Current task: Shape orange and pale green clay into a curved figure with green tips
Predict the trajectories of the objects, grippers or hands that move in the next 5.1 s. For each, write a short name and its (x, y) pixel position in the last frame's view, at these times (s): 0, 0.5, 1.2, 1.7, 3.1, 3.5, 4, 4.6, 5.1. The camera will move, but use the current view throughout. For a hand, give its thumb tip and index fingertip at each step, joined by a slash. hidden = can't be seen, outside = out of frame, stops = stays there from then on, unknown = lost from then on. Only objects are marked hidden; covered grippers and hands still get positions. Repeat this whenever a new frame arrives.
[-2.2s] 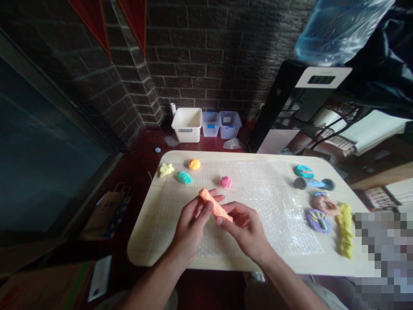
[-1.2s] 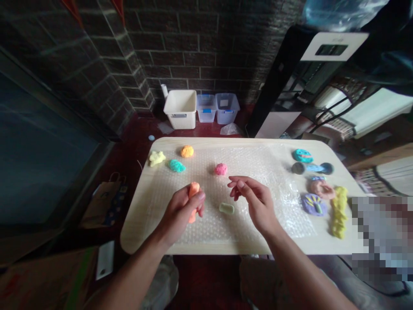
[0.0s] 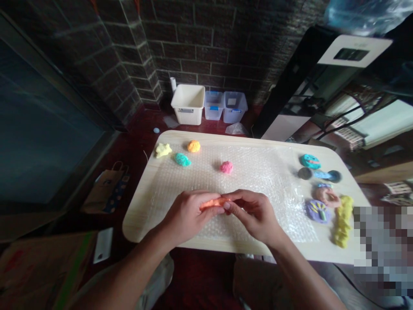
orange clay roll: (212, 203) (219, 193) (217, 200) (214, 238) (219, 217) stops
left hand: (224, 208)/(225, 204) (219, 199)/(213, 184) (224, 205)/(224, 203) (219, 239)/(221, 241) (220, 219)/(223, 218) (221, 220)/(222, 220) (218, 220)/(221, 221) stops
right hand: (226, 206)/(220, 200) (230, 201)/(227, 193) (226, 209)/(224, 194) (220, 240)/(216, 234) (226, 225)/(219, 217) (225, 225)/(219, 216) (224, 226)/(219, 216) (224, 225)/(219, 213) (224, 227)/(220, 213)

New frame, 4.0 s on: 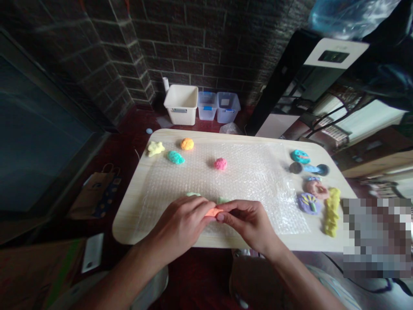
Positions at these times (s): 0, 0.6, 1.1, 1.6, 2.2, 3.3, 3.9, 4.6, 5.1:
orange clay roll: (212, 212) (213, 210) (214, 211) (217, 217) (217, 216) (216, 185) (224, 207) (218, 207) (215, 204)
left hand: (213, 215)/(215, 216) (213, 215)/(217, 215) (213, 214)/(214, 217) (217, 222)/(213, 224) (222, 224)/(221, 225) (201, 185)/(203, 176) (226, 215)/(230, 220) (220, 212)/(220, 211) (216, 209)/(219, 207)
right hand: (218, 220)/(214, 211) (218, 218)/(213, 207) (219, 220)/(214, 207) (219, 223)/(212, 218) (225, 225)/(218, 214) (234, 199)/(234, 192) (225, 211)/(218, 201) (225, 208)/(221, 203) (225, 208)/(218, 202)

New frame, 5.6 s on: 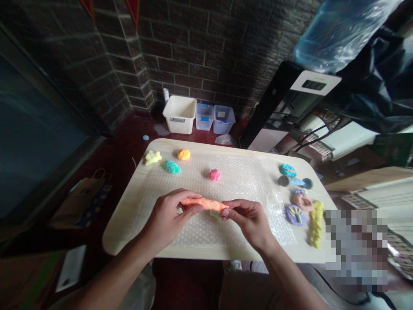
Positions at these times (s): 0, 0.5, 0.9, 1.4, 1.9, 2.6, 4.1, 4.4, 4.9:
orange clay roll: (205, 203) (205, 200) (200, 197) (197, 199) (198, 195) (198, 197) (190, 203) (183, 211) (189, 209)
left hand: (201, 203)/(201, 198) (209, 205)/(202, 186) (205, 200)/(208, 191) (210, 204)/(203, 188) (207, 198)/(206, 192) (208, 201)/(208, 190) (191, 191)/(191, 198) (196, 191)/(184, 210) (191, 184)/(189, 199)
right hand: (223, 212)/(221, 207) (221, 212)/(218, 205) (223, 207)/(215, 206) (216, 209)/(210, 205) (218, 209)/(214, 202) (221, 205)/(213, 207) (207, 215)/(201, 220) (199, 225)/(199, 218) (199, 225)/(201, 216)

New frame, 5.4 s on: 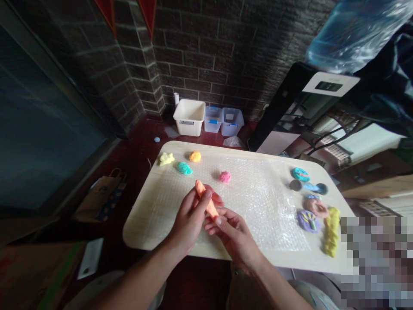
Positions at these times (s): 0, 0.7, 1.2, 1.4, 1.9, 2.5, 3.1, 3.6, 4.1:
orange clay roll: (208, 201) (211, 202) (215, 213) (220, 215) (220, 216) (221, 211) (193, 198) (196, 207) (197, 206)
left hand: (210, 190)/(211, 194) (213, 194)/(209, 193) (215, 220)/(222, 206) (218, 220)/(229, 217) (219, 220)/(228, 219) (220, 216)/(226, 213) (215, 200)/(192, 219) (217, 198)/(201, 213) (217, 198)/(197, 217)
right hand: (216, 219)/(210, 217) (221, 216)/(223, 207) (228, 220)/(223, 216) (226, 225)/(220, 217) (224, 223)/(219, 214) (232, 216)/(230, 203) (233, 208)/(227, 206) (234, 208)/(227, 208) (232, 209)/(225, 209)

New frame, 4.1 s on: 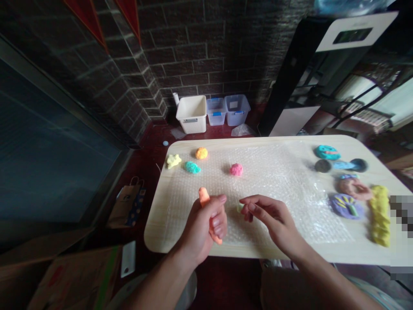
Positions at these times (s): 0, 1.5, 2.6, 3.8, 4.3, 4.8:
orange clay roll: (207, 207) (193, 204) (213, 211) (214, 204) (213, 208) (201, 206)
left hand: (228, 195)/(210, 218) (206, 188)/(188, 210) (229, 192)/(219, 205) (213, 189)/(214, 194) (222, 190)/(217, 202) (216, 187)/(200, 211)
right hand: (247, 204)/(240, 205) (249, 205)/(243, 214) (250, 210)/(240, 227) (246, 212)/(239, 228) stops

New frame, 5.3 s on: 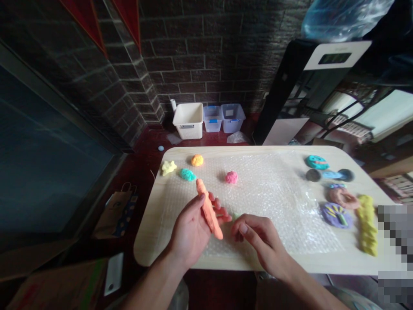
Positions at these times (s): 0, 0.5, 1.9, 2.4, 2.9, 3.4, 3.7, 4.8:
orange clay roll: (209, 210) (198, 215) (204, 226) (215, 222) (205, 231) (208, 227) (217, 226) (205, 228)
left hand: (209, 196)/(213, 199) (210, 195)/(197, 221) (217, 200)/(198, 222) (215, 198)/(220, 207) (220, 204)/(205, 224) (215, 200)/(207, 214) (225, 205)/(220, 216) (222, 202)/(206, 225)
right hand: (239, 224)/(234, 242) (237, 225)/(233, 242) (236, 227)/(235, 243) (235, 229)/(235, 243) (234, 231)/(235, 244) (234, 230)/(233, 243) (233, 232)/(232, 244) (231, 237)/(231, 249)

